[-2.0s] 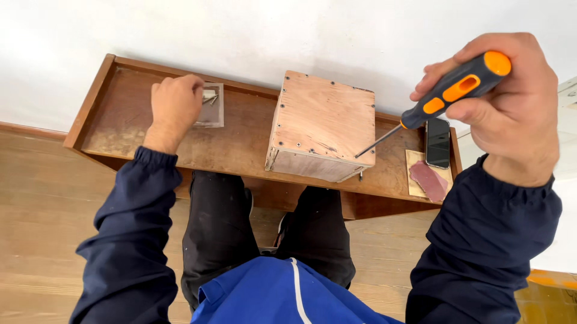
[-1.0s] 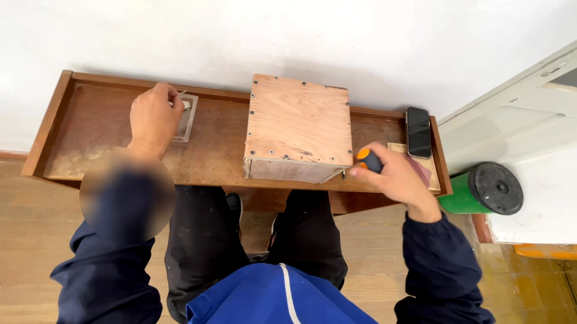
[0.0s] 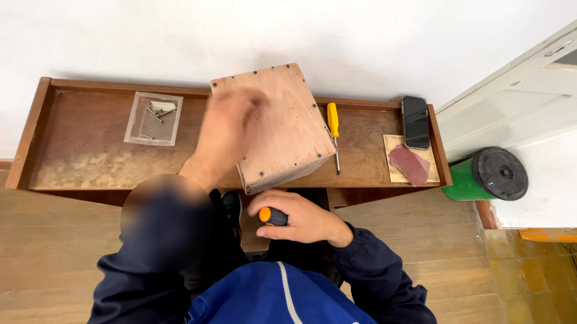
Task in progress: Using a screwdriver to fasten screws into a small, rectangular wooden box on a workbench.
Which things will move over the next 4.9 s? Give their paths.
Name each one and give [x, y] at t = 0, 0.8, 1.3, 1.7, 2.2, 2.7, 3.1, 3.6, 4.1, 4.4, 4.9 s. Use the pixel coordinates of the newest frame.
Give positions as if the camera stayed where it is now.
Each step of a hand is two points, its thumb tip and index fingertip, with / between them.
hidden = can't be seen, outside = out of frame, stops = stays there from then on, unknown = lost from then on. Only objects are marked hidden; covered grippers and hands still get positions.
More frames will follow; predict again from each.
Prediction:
black and orange screwdriver: [274, 217] [360, 177] [427, 116] [399, 104] [351, 79] [348, 77] [358, 88] [360, 86] [363, 106] [366, 87] [363, 93]
left hand: [261, 106]/[263, 101] [301, 164]/[304, 162] [297, 161]/[294, 157] stops
right hand: [256, 232]/[247, 213] [343, 185]/[340, 168] [523, 81]/[484, 54] [475, 52]/[443, 39] [405, 28]/outside [378, 37]/outside [395, 48]/[380, 5] [410, 41]/outside [395, 84]/[395, 9] [399, 62]/outside [395, 71]/outside

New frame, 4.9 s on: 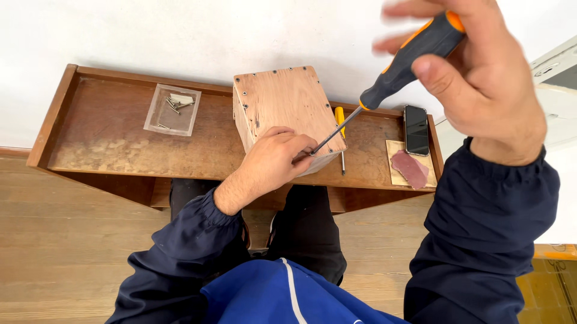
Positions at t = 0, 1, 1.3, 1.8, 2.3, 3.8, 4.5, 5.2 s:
black and orange screwdriver: [390, 81] [396, 93] [396, 98] [395, 92] [398, 95] [382, 88] [387, 110] [376, 125]
right hand: [421, 61]/outside [423, 43]/[450, 49] [404, 65]/[429, 53] [426, 46]/[436, 45] [426, 54]/[450, 55] outside/[426, 14] [460, 46]/[426, 69] [474, 86]/[453, 101]

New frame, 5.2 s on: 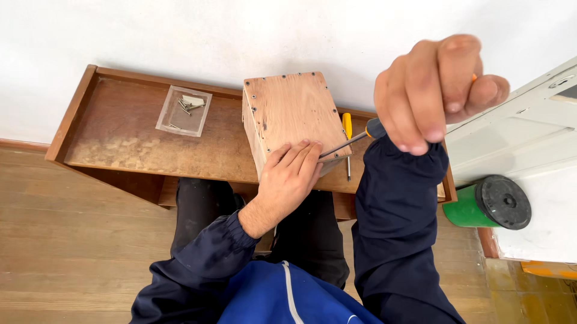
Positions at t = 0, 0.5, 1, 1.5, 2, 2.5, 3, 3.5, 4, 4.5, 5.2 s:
black and orange screwdriver: [379, 128] [395, 133] [399, 113] [380, 102] [377, 108] [371, 122] [367, 129] [368, 114] [434, 193] [366, 191] [337, 204]
left hand: [319, 159]/[319, 145] [318, 158]/[320, 146] [318, 159]/[319, 145] [318, 159]/[318, 145] [318, 160]/[318, 144] [319, 159]/[317, 145] [320, 159]/[317, 143] [315, 163]/[317, 143] [193, 98]/[195, 97] [188, 117]/[187, 114] [227, 103]/[229, 101]
right hand: [475, 91]/[456, 106] [474, 97]/[446, 124] [500, 67]/[445, 70] [461, 38]/[422, 50] [428, 51]/[407, 59] [458, 79]/[423, 78] [469, 107]/[440, 108] [410, 65]/[405, 74] [456, 184]/[444, 183] [352, 177]/[348, 180] [319, 197]/[339, 158]

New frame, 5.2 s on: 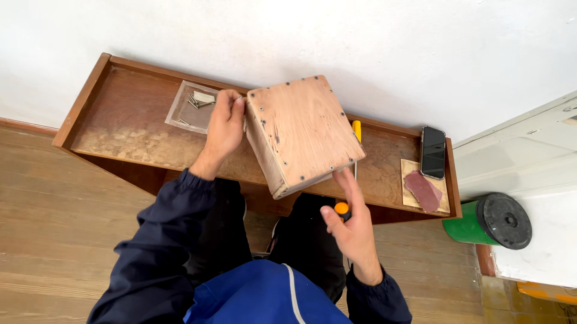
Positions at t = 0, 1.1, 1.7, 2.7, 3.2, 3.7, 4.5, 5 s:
black and orange screwdriver: [343, 214] [410, 188] [434, 152] [411, 75] [401, 67] [413, 70] [410, 74] [414, 80]
small wooden box: [302, 135] [319, 121] stops
left hand: [238, 102]/[240, 101] [326, 141]/[327, 135] [315, 145]/[320, 148] [322, 147]/[321, 136] [319, 143]/[322, 134] [317, 141]/[323, 132] [310, 138]/[321, 129] [302, 132]/[314, 125]
right hand: [325, 206]/[347, 167] [417, 162]/[411, 151] [476, 127]/[450, 113] outside/[464, 6] outside/[448, 14] [454, 37]/[447, 12] [446, 24]/[439, 26] [446, 66]/[435, 20]

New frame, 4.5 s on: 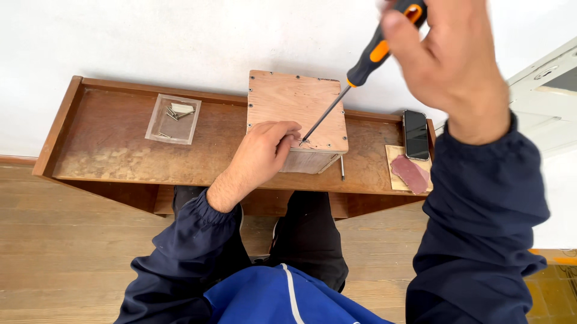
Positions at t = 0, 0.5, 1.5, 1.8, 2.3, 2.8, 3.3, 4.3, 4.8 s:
black and orange screwdriver: [366, 65] [370, 70] [366, 62] [364, 64] [360, 74] [363, 77] [357, 65] [357, 72] [351, 70]
right hand: [389, 13]/[386, 15] [397, 53]/[380, 10] [375, 40]/[371, 3] [364, 49]/[371, 12] [372, 62]/[363, 13] [355, 52]/[390, 23] [370, 40]/outside [369, 52]/[373, 13] [368, 51]/outside

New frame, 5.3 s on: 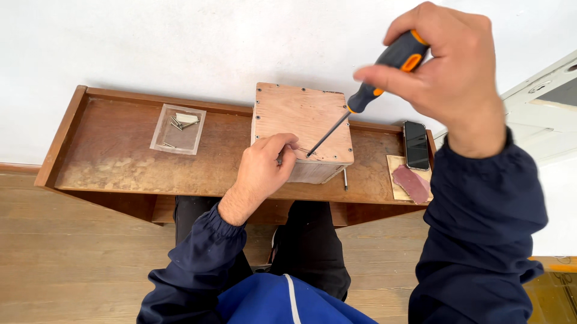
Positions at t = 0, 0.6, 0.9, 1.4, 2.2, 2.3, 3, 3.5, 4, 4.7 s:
black and orange screwdriver: [366, 94] [364, 91] [365, 93] [364, 95] [362, 103] [361, 98] [357, 95] [357, 96] [393, 154] [429, 201]
left hand: [284, 150]/[293, 143] [284, 149]/[294, 144] [284, 150]/[294, 144] [284, 150]/[294, 144] [284, 150]/[294, 143] [285, 150]/[294, 143] [284, 150]/[294, 143] [285, 150]/[293, 143] [283, 151]/[292, 145] [303, 171]/[312, 157]
right hand: [358, 65]/[391, 40] [384, 78]/[367, 35] [372, 51]/[397, 44] [367, 52]/[391, 47] [380, 93]/[358, 44] [361, 91]/[367, 58] [356, 89]/[375, 45] [364, 88]/[375, 40] [416, 168]/[451, 111] [433, 209]/[463, 204]

